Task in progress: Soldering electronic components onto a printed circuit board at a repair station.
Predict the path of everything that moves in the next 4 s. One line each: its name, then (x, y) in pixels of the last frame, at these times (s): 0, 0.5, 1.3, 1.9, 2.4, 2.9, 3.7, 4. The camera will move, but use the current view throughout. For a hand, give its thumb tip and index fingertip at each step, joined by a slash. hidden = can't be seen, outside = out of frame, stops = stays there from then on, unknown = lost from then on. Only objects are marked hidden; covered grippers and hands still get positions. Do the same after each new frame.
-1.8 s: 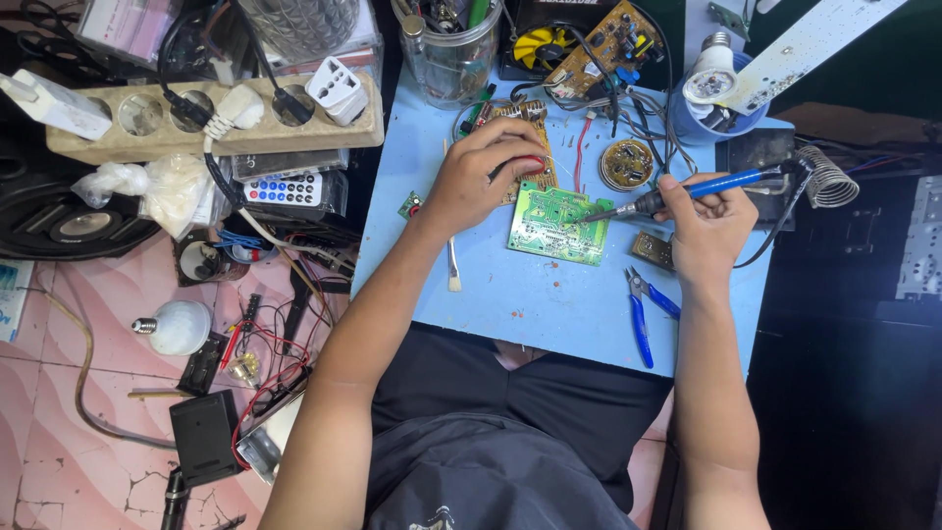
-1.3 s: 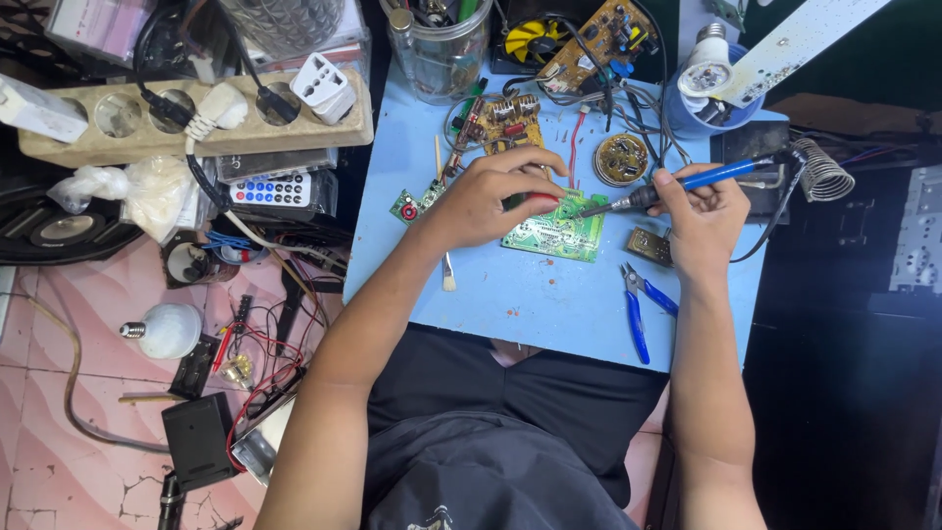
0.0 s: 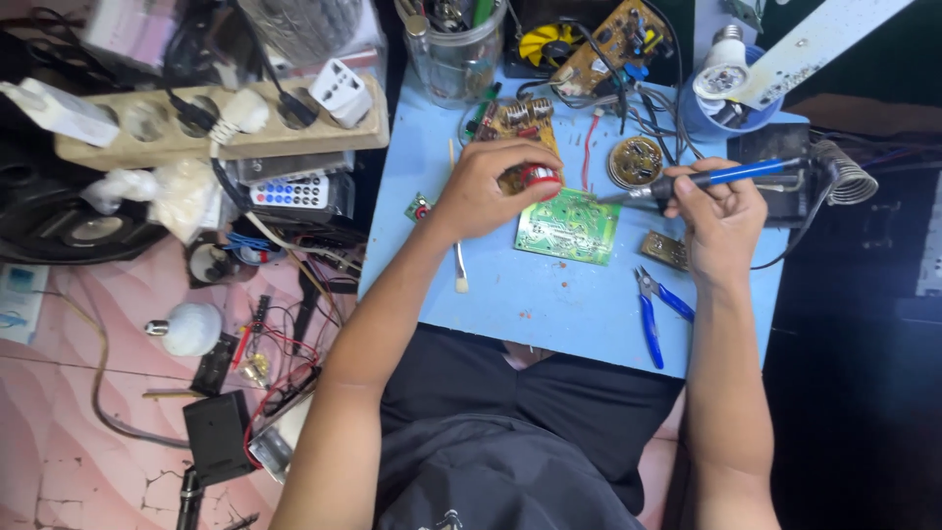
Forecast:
blue soldering iron: (696, 180) (693, 182) (682, 197) (675, 197) stops
red spool of solder wire: (540, 178) (541, 210) (546, 227) stops
left hand: (558, 183)/(561, 171) (557, 218)/(564, 212) (566, 235)/(568, 232) stops
right hand: (681, 178)/(697, 165) (665, 176)/(674, 177) (651, 190)/(670, 187) (645, 194)/(665, 190) stops

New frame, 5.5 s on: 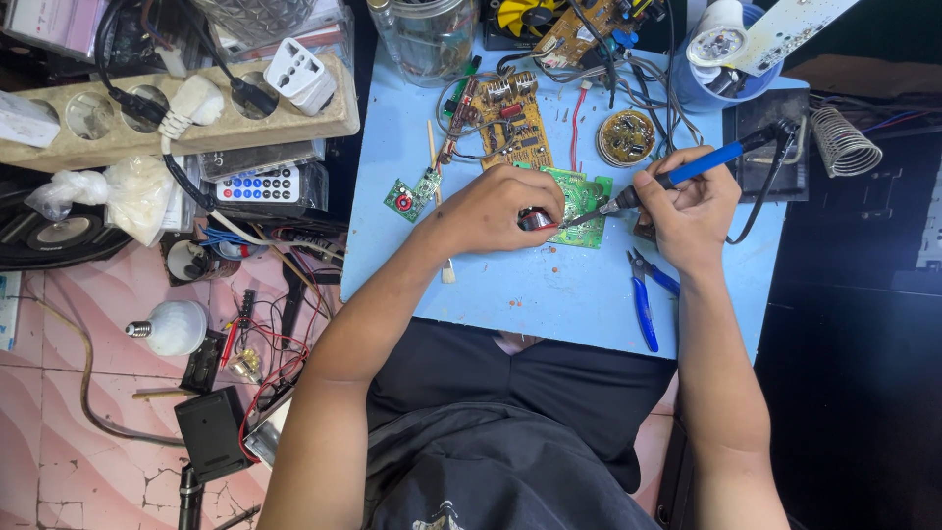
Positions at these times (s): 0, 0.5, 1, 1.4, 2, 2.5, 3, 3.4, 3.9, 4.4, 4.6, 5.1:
red spool of solder wire: (536, 219) (537, 220) (536, 219) (536, 214) (544, 206) (546, 194) stops
left hand: (558, 227)/(560, 224) (560, 228)/(563, 224) (558, 228)/(562, 223) (556, 223)/(563, 214) (560, 219)/(573, 200) (561, 208)/(562, 184) stops

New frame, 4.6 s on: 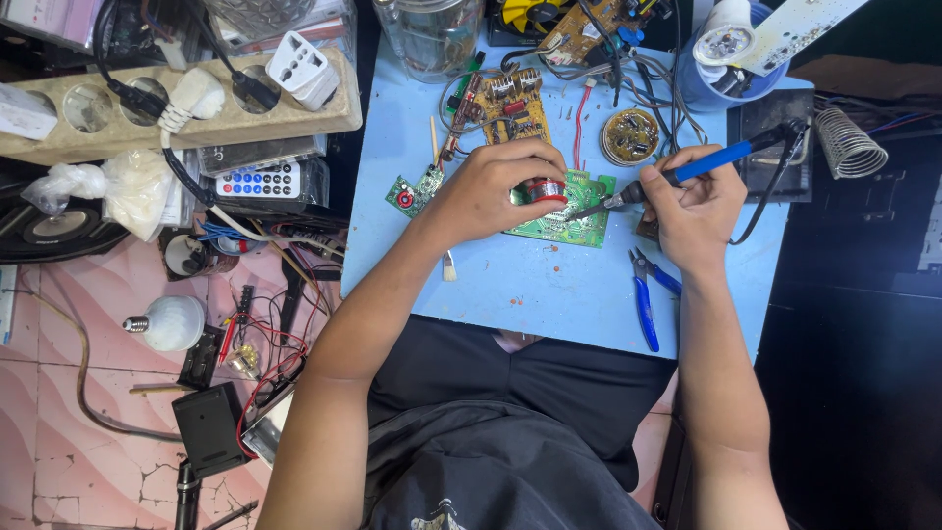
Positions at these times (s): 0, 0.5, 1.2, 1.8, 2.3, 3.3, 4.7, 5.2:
red spool of solder wire: (548, 191) (546, 188) (551, 173) (542, 219) stops
left hand: (563, 202)/(564, 181) (563, 198)/(564, 179) (555, 182)/(566, 163) (552, 235)/(564, 221) stops
right hand: (647, 166)/(668, 164) (645, 169)/(663, 165) (669, 160)/(680, 164) (649, 168)/(664, 171) stops

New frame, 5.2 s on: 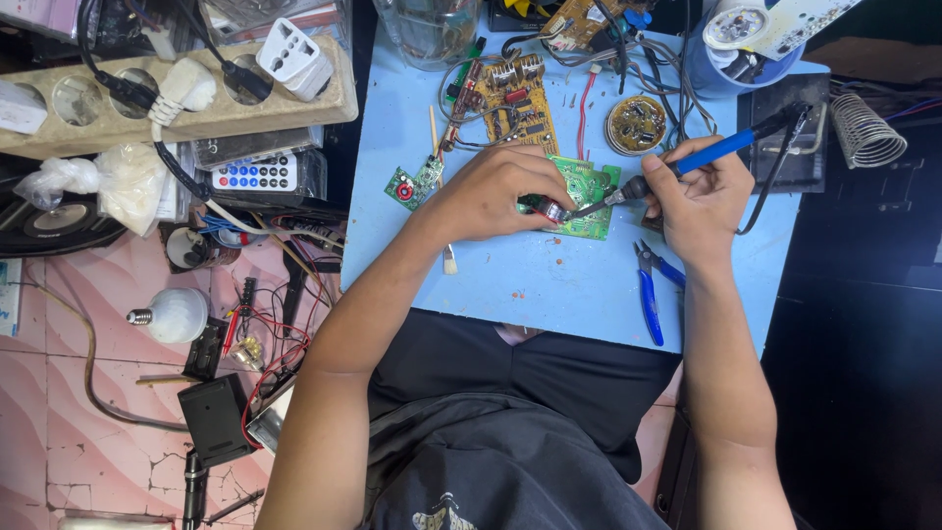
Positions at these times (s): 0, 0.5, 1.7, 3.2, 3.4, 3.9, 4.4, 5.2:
left hand: (558, 224)/(571, 211) (557, 224)/(572, 211) (555, 216)/(568, 201) (555, 209)/(565, 192) stops

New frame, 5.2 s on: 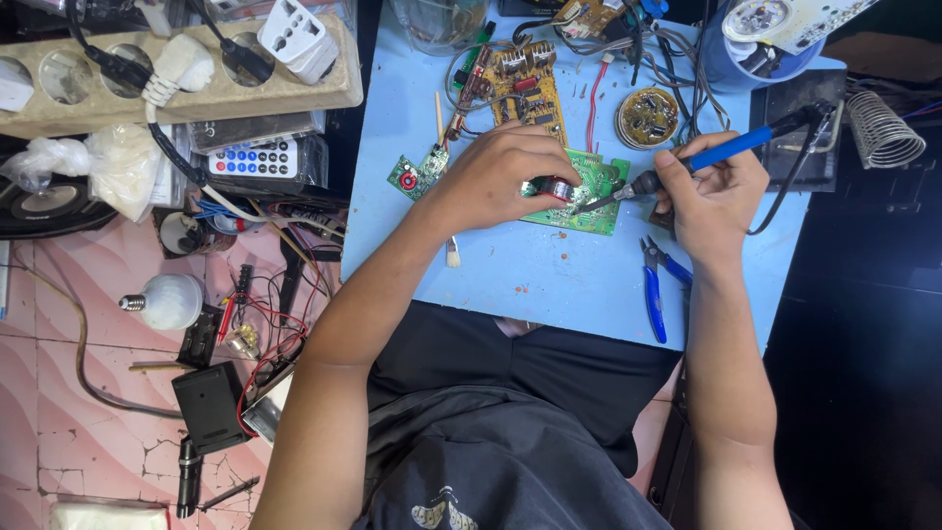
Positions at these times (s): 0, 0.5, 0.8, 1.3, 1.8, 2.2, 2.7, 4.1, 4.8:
blue soldering iron: (693, 162) (692, 162) (697, 161) (693, 162) (695, 161) (754, 168) (760, 151) stops
red spool of solder wire: (558, 188) (559, 188) (559, 187) (559, 184) (559, 172) (560, 131) (559, 133) stops
left hand: (565, 200)/(577, 183) (567, 200)/(579, 182) (568, 198)/(579, 181) (569, 196)/(578, 178) (575, 182)/(578, 164) (570, 144)/(575, 114) (574, 146)/(574, 117) stops
right hand: (665, 152)/(681, 154) (665, 151)/(680, 153) (670, 150)/(685, 153) (666, 153)/(681, 155) (668, 153)/(684, 155) (740, 139)/(757, 157) (736, 131)/(762, 137) (740, 132)/(770, 137) (728, 132)/(759, 133)

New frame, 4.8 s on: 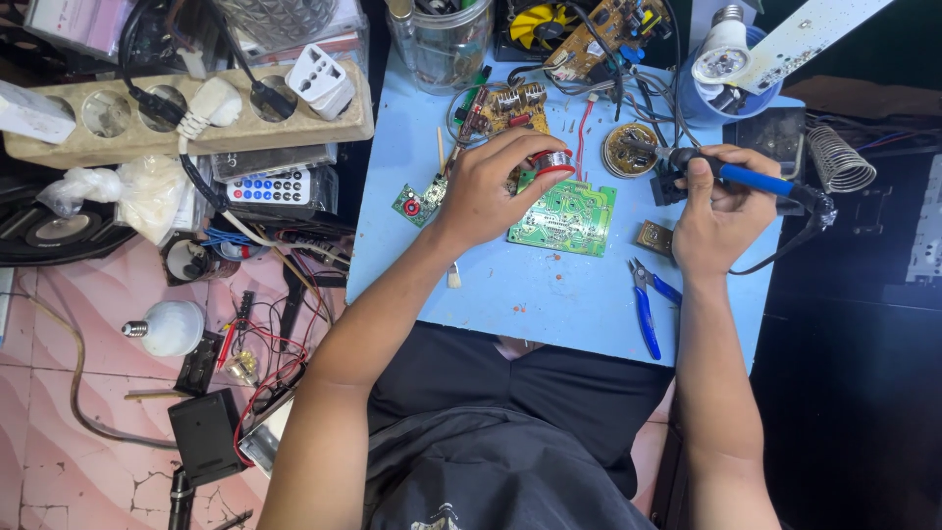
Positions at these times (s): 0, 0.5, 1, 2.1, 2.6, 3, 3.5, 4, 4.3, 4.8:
red spool of solder wire: (552, 163) (552, 164) (553, 162) (550, 145) (534, 119) (533, 117) (541, 133) (545, 135) stops
left hand: (566, 176)/(565, 150) (566, 176)/(565, 148) (564, 175)/(564, 149) (543, 155)/(558, 123) (529, 134)/(533, 108) (529, 139)/(526, 121) (541, 155)/(526, 139) (541, 154)/(538, 132) (540, 154)/(537, 140) (544, 156)/(533, 151)
right hand: (699, 158)/(726, 158) (705, 156)/(729, 158) (706, 154)/(728, 158) (725, 161)/(765, 154) (719, 164)/(763, 153) (720, 163)/(758, 154) stops

